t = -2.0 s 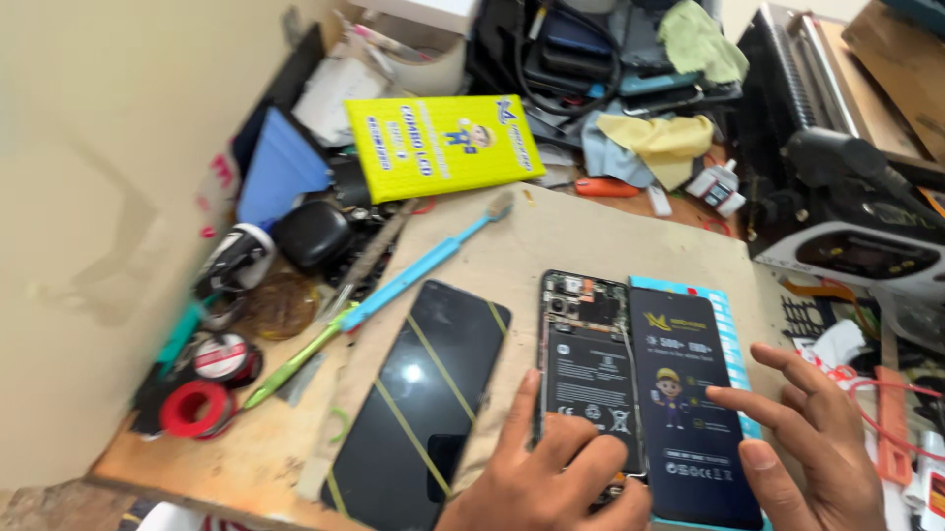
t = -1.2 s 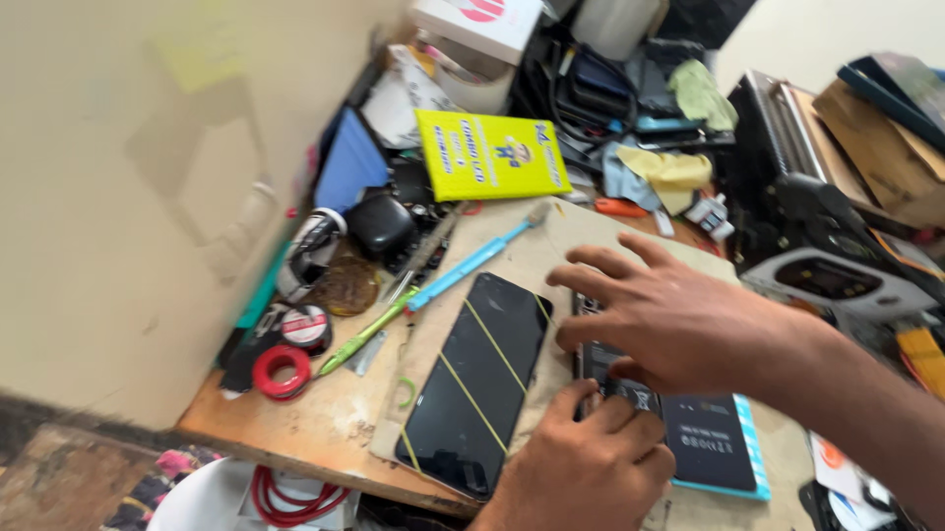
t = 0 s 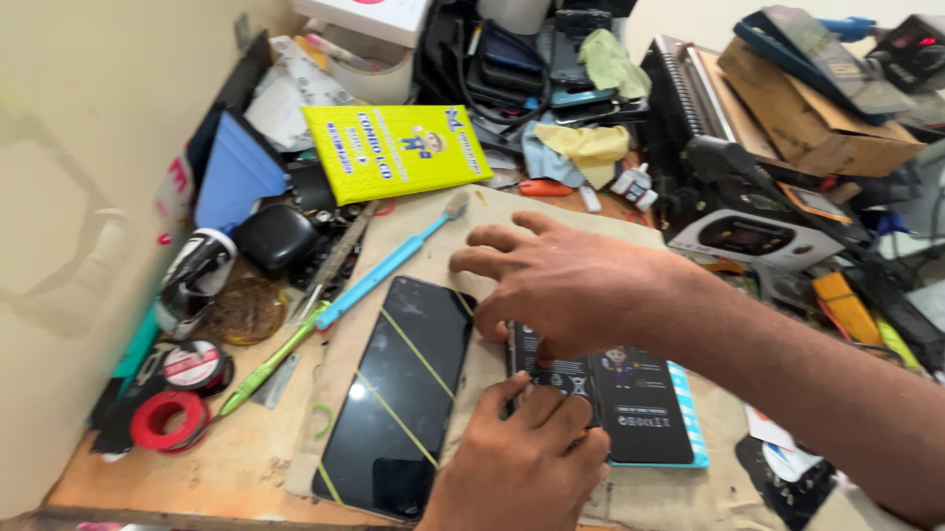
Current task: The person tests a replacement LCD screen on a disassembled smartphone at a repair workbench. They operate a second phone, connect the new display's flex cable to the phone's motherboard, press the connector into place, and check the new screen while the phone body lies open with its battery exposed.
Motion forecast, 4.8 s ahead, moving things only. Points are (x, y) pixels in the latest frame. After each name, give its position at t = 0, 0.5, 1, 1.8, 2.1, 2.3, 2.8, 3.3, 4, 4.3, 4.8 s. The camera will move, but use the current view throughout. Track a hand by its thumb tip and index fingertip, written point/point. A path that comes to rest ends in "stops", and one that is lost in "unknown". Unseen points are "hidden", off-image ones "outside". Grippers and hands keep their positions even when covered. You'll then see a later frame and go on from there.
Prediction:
right hand: (558, 367)/(494, 348) (561, 372)/(495, 346) (575, 310)/(557, 291) (583, 321)/(576, 306) (585, 326)/(577, 307) (586, 327)/(576, 315) (592, 327)/(583, 318) (581, 324)/(577, 310) stops

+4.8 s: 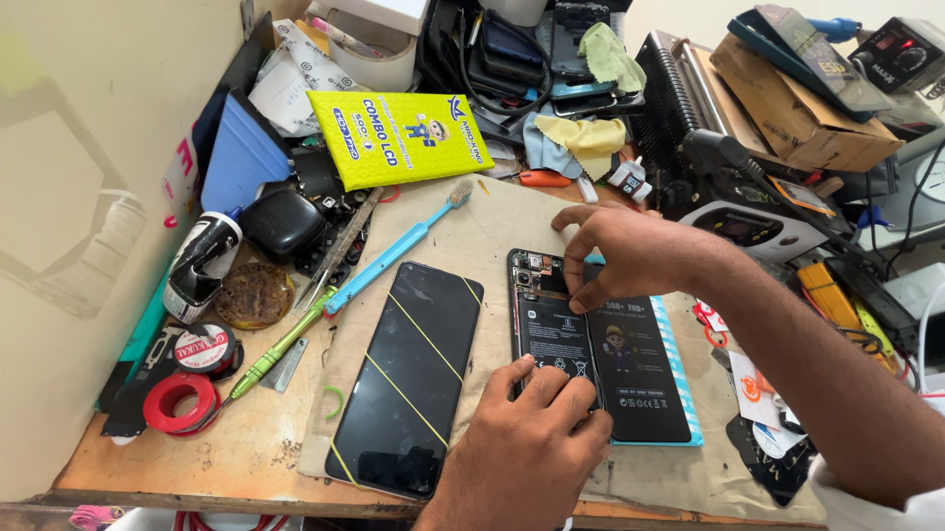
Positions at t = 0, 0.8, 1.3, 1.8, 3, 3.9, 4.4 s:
right hand: (576, 318)/(577, 299) (561, 303)/(545, 289) (610, 312)/(570, 298) (613, 312)/(570, 296) (541, 302)/(535, 288) (554, 293)/(554, 278) (624, 427)/(617, 402)

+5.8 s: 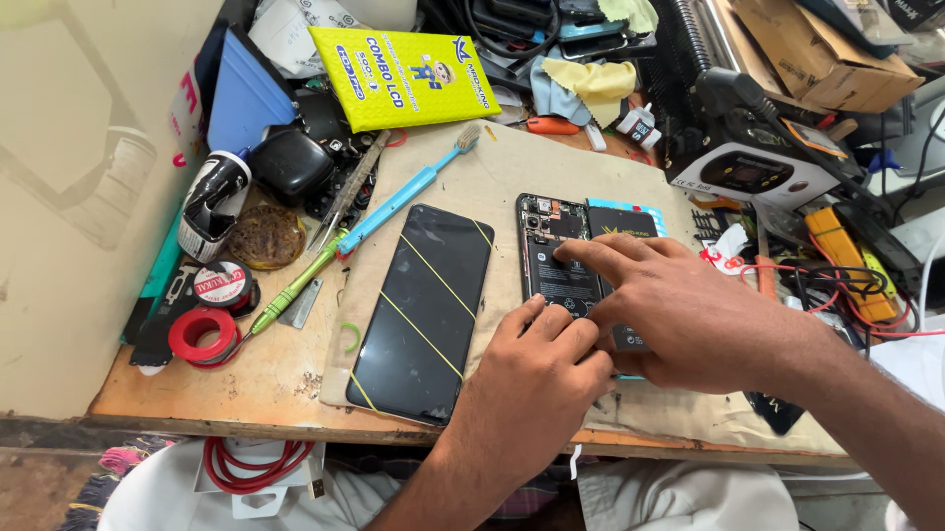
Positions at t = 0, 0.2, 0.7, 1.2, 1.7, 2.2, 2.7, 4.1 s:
left hand: (593, 378)/(586, 374) (594, 379)/(590, 376) (592, 381)/(591, 377) (608, 393)/(593, 374) (607, 392)/(594, 366) (611, 395)/(588, 373) (608, 393)/(587, 370) (562, 408)/(566, 374)
right hand: (621, 365)/(598, 336) (617, 364)/(595, 335) (617, 360)/(604, 333) (651, 368)/(630, 339) (632, 399)/(611, 354) (651, 394)/(619, 357) (653, 398)/(609, 353) (629, 386)/(622, 357)

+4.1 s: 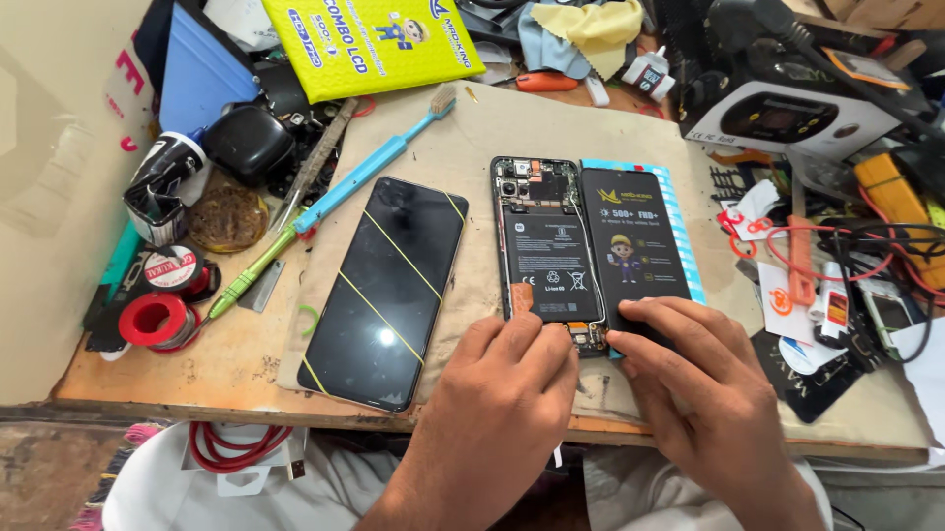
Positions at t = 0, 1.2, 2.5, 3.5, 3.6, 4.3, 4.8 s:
left hand: (551, 390)/(555, 354) (556, 384)/(553, 332) (574, 382)/(561, 365) (581, 399)/(582, 347) (581, 398)/(580, 346) (569, 395)/(569, 362) (577, 370)/(572, 319)
right hand: (630, 366)/(620, 335) (636, 360)/(647, 329) (652, 389)/(624, 345) (639, 371)/(629, 332) (636, 367)/(628, 330) (640, 380)/(614, 334) (652, 349)/(676, 283)

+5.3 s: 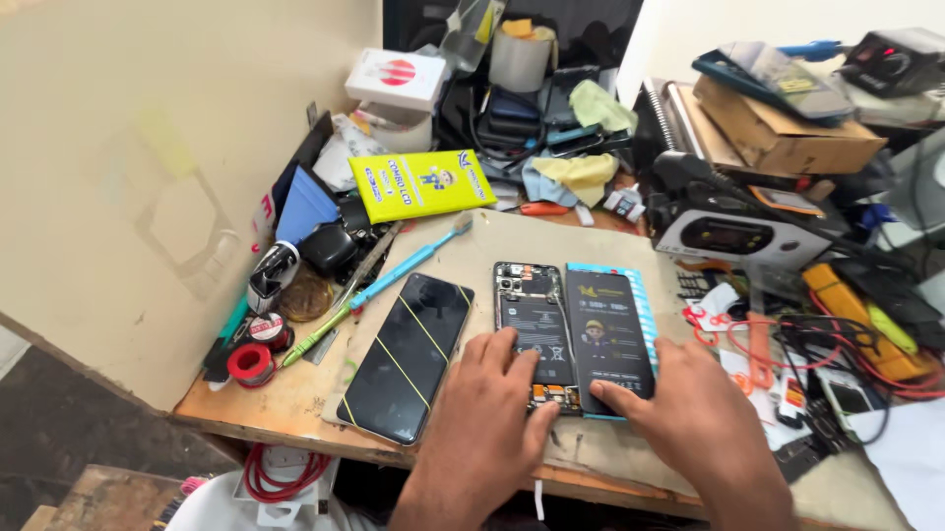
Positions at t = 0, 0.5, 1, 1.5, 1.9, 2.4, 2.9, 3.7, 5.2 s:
replacement LCD screen with printed film: (610, 339) (614, 330) (629, 330) (621, 330) (613, 327) (610, 321) (610, 327) (615, 333) (617, 335)
left hand: (554, 406)/(531, 353) (554, 430)/(565, 389) (556, 433)/(566, 394) (555, 433)/(569, 406) (556, 434)/(569, 408) (552, 435)/(568, 405) (551, 437)/(566, 407) (554, 438)/(569, 408) (551, 437)/(568, 400)
right hand: (597, 389)/(656, 367) (616, 365)/(630, 337) (640, 365)/(649, 323) (632, 368)/(639, 321) (623, 370)/(627, 320) (618, 369)/(622, 316) (616, 376)/(624, 310) (621, 376)/(646, 306) (616, 379)/(639, 320)

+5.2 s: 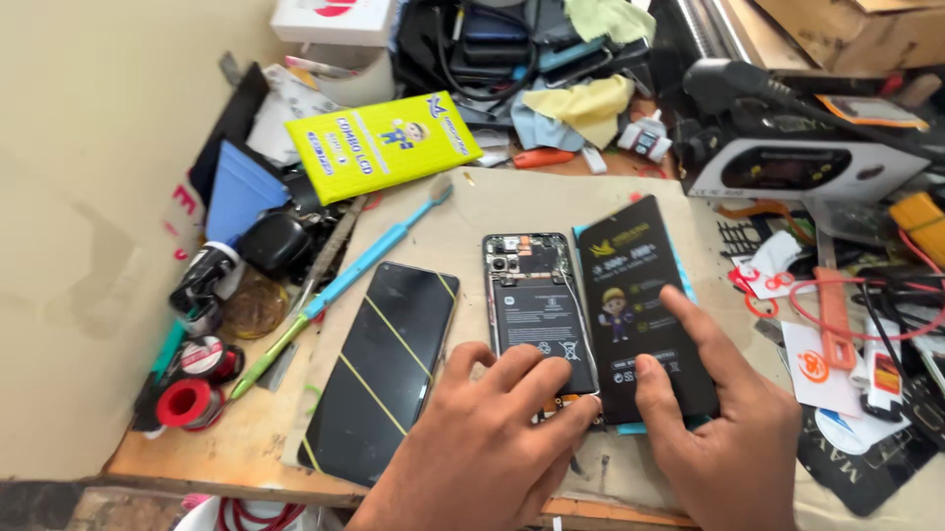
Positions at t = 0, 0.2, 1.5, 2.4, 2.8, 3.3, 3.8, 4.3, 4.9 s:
replacement LCD screen with printed film: (644, 313) (649, 315) (641, 315) (641, 315) (641, 315) (646, 314) (627, 316) (632, 329) (642, 315)
left hand: (567, 448)/(586, 403) (568, 453)/(584, 411) (559, 460)/(574, 390) (574, 453)/(573, 402) (581, 460)/(576, 407) (584, 460)/(579, 420) (576, 461)/(565, 434) (545, 451)/(546, 414) (565, 355)/(523, 343)
right hand: (644, 364)/(670, 291) (652, 364)/(669, 319) (659, 439)/(635, 402) (688, 441)/(650, 402) (695, 444)/(655, 406) (706, 476)/(656, 420) (677, 443)/(650, 403) (691, 488)/(689, 454) (624, 371)/(689, 331)

